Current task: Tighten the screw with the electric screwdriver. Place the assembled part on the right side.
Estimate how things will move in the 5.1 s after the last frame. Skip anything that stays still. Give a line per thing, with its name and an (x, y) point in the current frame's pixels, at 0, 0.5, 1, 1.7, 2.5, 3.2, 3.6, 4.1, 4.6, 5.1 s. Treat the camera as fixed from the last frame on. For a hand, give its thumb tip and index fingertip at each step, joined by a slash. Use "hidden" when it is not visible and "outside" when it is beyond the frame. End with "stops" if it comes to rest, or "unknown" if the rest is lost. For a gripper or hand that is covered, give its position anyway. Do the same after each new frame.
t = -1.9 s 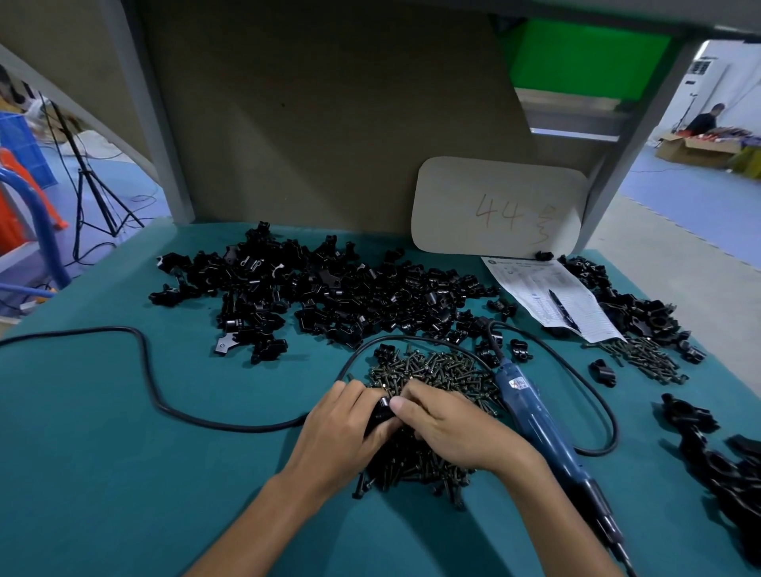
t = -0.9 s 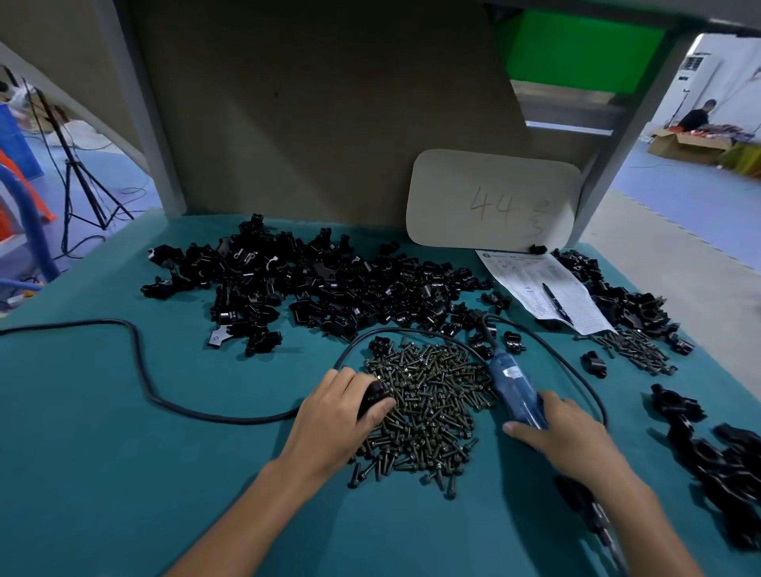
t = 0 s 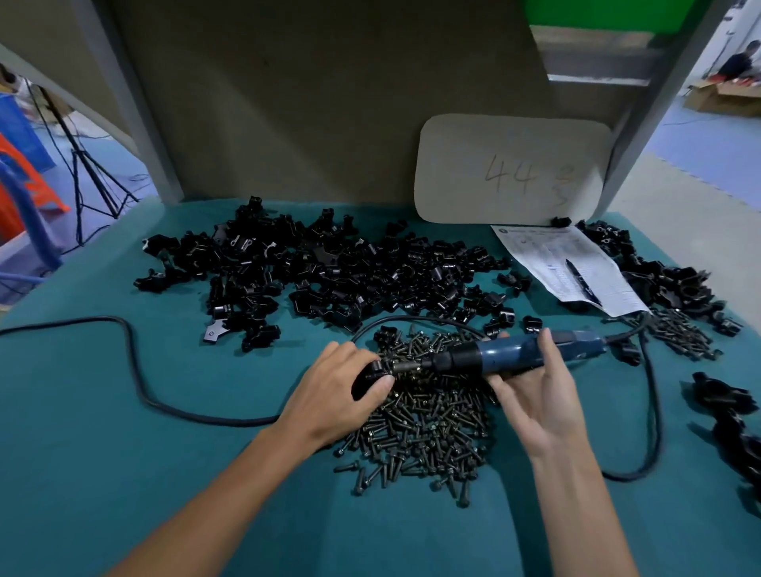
blue electric screwdriver: (505, 355) (500, 354) (501, 354) (498, 355) (564, 345) (549, 437) stops
black plastic clamp assembly: (370, 377) (370, 382) (372, 377) (372, 377) (348, 321) (513, 396) outside (736, 400) hidden hidden
black plastic clamp body: (218, 330) (218, 330) (218, 330) (218, 330) (218, 330) hidden hidden hidden (236, 313) (226, 298)
left hand: (389, 376)/(377, 368) (391, 381)/(383, 372) (393, 380)/(382, 369) (394, 382)/(385, 366) (352, 291)/(336, 334) (529, 422)/(539, 382) (415, 331)/(420, 328) (260, 314)/(240, 300) (251, 311)/(248, 304) (227, 304)/(231, 283)
right hand: (538, 329)/(505, 331) (528, 332)/(503, 334) (530, 332)/(502, 333) (529, 334)/(496, 336) (608, 318)/(565, 319) (512, 395)/(516, 378) outside (721, 394)/(743, 376) (489, 305)/(472, 284) (495, 273)/(495, 272)

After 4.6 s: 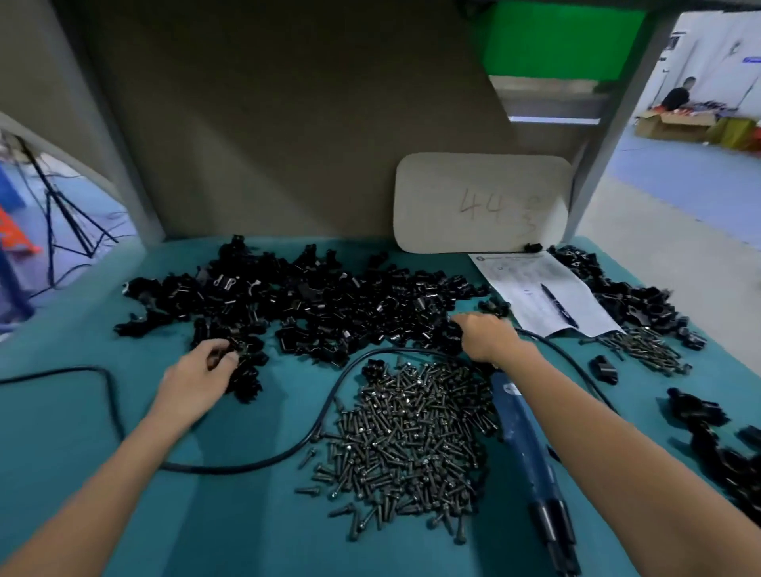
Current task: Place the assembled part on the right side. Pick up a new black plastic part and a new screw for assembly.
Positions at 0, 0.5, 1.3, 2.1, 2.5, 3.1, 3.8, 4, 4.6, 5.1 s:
black plastic clamp body: (219, 356) (207, 341) (362, 419) (371, 427) (380, 426) (399, 427) (399, 425) (393, 422) (366, 405) (363, 410)
small black plastic clamp cap: hidden (473, 302) (430, 411) (394, 403) (406, 401) (411, 397) (411, 398) (407, 396) (376, 385) (376, 388)
left hand: (235, 353)/(231, 345) (209, 347)/(213, 325) (355, 375)/(384, 385) (400, 418)/(399, 391) (402, 417)/(405, 393) (413, 417)/(418, 372) (417, 419)/(418, 381) (408, 415)/(409, 384) (378, 404)/(370, 371) (379, 407)/(376, 376)
right hand: (470, 332)/(452, 312) (474, 302)/(473, 300) (431, 397)/(431, 404) (408, 419)/(396, 394) (419, 408)/(413, 382) (421, 419)/(417, 393) (423, 422)/(427, 403) (420, 415)/(420, 398) (406, 430)/(400, 421) (413, 383)/(402, 379)

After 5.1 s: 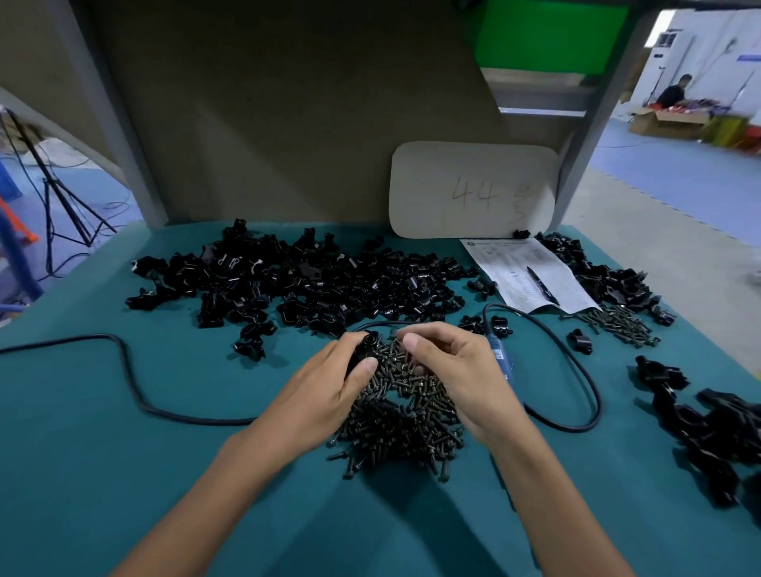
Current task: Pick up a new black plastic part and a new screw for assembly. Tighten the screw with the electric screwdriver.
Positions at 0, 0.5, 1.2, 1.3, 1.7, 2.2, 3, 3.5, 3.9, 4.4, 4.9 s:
blue electric screwdriver: (504, 369) (504, 369) (504, 369) (504, 369) (512, 421) (480, 363) (488, 364) (480, 364) stops
black plastic clamp body: (361, 352) (370, 357) (372, 358) (372, 358) (361, 376) (362, 387) (363, 394) stops
small black plastic clamp cap: (372, 345) (380, 349) (382, 352) (383, 352) (377, 366) (371, 381) stops
dark metal screw: (396, 340) (391, 351) (391, 358) (390, 357) (385, 374) (380, 392) stops
left hand: (375, 359)/(372, 337) (382, 363)/(379, 338) (384, 365)/(382, 339) (384, 363)/(383, 336) (373, 378)/(370, 354) (372, 387)/(368, 365) (374, 394)/(373, 377) (371, 392)/(368, 376) (372, 395)/(369, 376) stops
right hand: (405, 339)/(395, 334) (391, 351)/(392, 344) (392, 351)/(398, 373) (392, 353)/(404, 383) (478, 408)/(515, 379) (496, 347)/(489, 345) (499, 357)/(490, 344) (502, 350)/(488, 354) (513, 351)/(485, 355) stops

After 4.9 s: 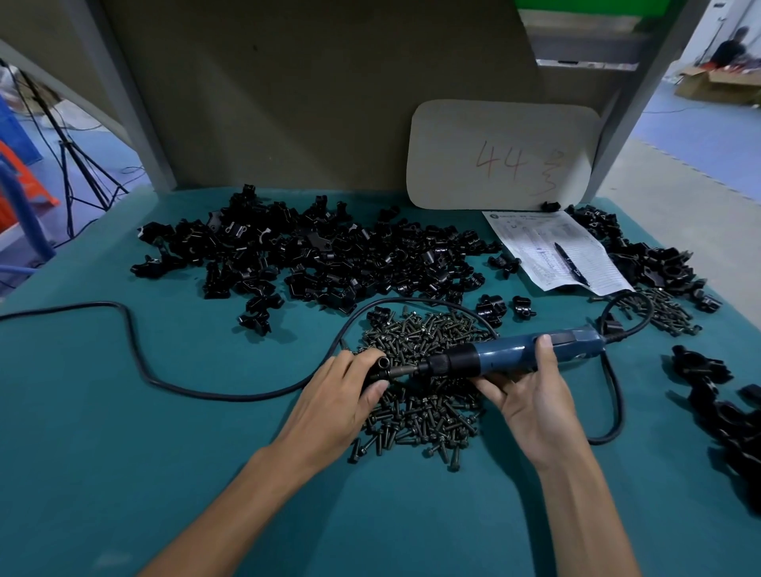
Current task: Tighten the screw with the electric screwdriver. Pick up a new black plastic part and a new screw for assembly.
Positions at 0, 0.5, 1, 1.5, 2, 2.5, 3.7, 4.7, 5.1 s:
blue electric screwdriver: (499, 355) (504, 353) (593, 390) (573, 428) (573, 428) (573, 428) (573, 428) (573, 428) (570, 412)
black plastic clamp body: (373, 374) (372, 372) (347, 345) (345, 348) (339, 345) (351, 348) (382, 359) (382, 357) (347, 352)
small black plastic clamp cap: (382, 366) (380, 365) (360, 337) hidden hidden hidden (395, 354) (395, 353) (360, 346)
dark metal screw: hidden hidden hidden hidden hidden (414, 326) (399, 346) (401, 347) (390, 362)
left hand: (385, 378)/(382, 352) (383, 378)/(380, 352) (340, 319)/(358, 320) (375, 337)/(366, 353) (367, 337)/(369, 324) (368, 342)/(370, 337) (397, 368)/(391, 340) (400, 365)/(392, 339) (359, 358)/(346, 351)
right hand: (541, 336)/(503, 335) (545, 336)/(508, 332) (555, 366)/(594, 367) (426, 387)/(423, 357) (396, 393)/(390, 384) (435, 333)/(418, 323) (399, 332)/(421, 381) (401, 334)/(425, 369) (523, 385)/(565, 362)

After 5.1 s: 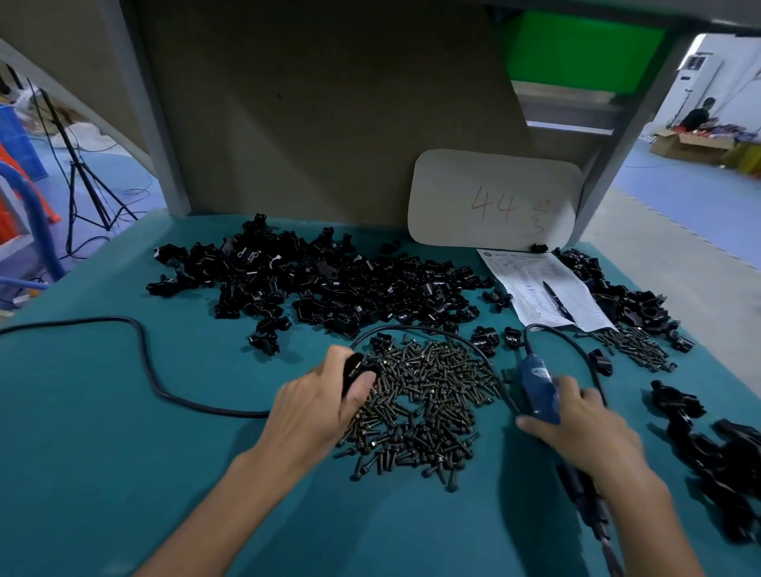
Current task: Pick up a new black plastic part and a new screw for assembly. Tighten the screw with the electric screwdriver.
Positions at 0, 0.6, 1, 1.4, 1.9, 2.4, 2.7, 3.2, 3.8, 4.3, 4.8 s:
blue electric screwdriver: (559, 434) (518, 378) (484, 380) (487, 380) (484, 380) (483, 381) (483, 382) (483, 382) (558, 377) (526, 426) (524, 433)
black plastic clamp body: (358, 371) (361, 400) (362, 413) (363, 413) (362, 414) (364, 414) (363, 414) (363, 413) (344, 369) (410, 389) (628, 463)
small black plastic clamp cap: (370, 366) (370, 395) (371, 407) (371, 408) (370, 408) (372, 409) (371, 409) (371, 408) hidden hidden (648, 455)
dark metal screw: (396, 383) (382, 401) (381, 411) (383, 408) (378, 409) (378, 410) (378, 410) (377, 408) hidden hidden hidden
left hand: (370, 376)/(356, 371) (369, 403)/(355, 398) (369, 418)/(358, 409) (369, 419)/(357, 414) (368, 420)/(354, 416) (369, 418)/(353, 416) (369, 420)/(353, 416) (368, 422)/(354, 418) (345, 344)/(333, 374) (437, 391)/(419, 394) (519, 415)/(517, 378)
right hand: (516, 412)/(554, 391) (545, 353)/(527, 356) (526, 353)/(495, 354) (529, 357)/(494, 357) (515, 358)/(481, 359) (516, 358)/(482, 359) (517, 359)/(482, 359) (518, 360)/(482, 358) (558, 339)/(559, 350) (501, 407)/(534, 386) (634, 448)/(645, 438)

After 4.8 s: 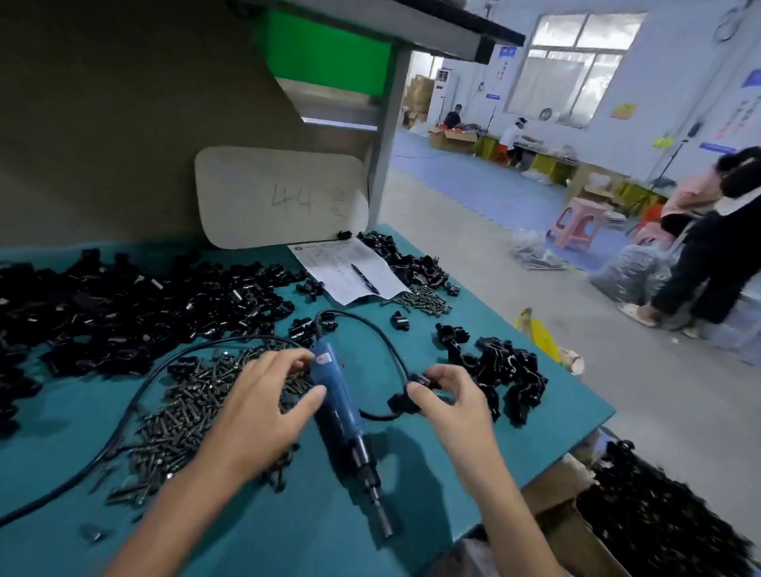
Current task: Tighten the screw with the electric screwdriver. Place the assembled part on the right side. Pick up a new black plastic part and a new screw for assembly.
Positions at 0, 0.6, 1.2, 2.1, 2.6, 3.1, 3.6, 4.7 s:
black plastic clamp body: (411, 396) (494, 369) hidden hidden hidden hidden hidden hidden
black plastic clamp body: hidden hidden (24, 383) outside (95, 352) (138, 366) (171, 377) (174, 378)
small black plastic clamp cap: hidden hidden hidden (254, 314) (226, 358) (208, 366) (196, 375) (202, 356)
left hand: (323, 391)/(317, 358) (220, 383)/(224, 375) (42, 391)/(29, 378) outside (107, 337)/(126, 327) (158, 377)/(157, 350) (164, 344)/(176, 349) (202, 369)/(212, 331)
right hand: (411, 383)/(421, 372) (474, 366)/(507, 349) (367, 320)/(389, 289) (262, 308)/(244, 290) (231, 349)/(204, 338) (220, 356)/(196, 337) (204, 368)/(190, 344) (215, 354)/(209, 345)

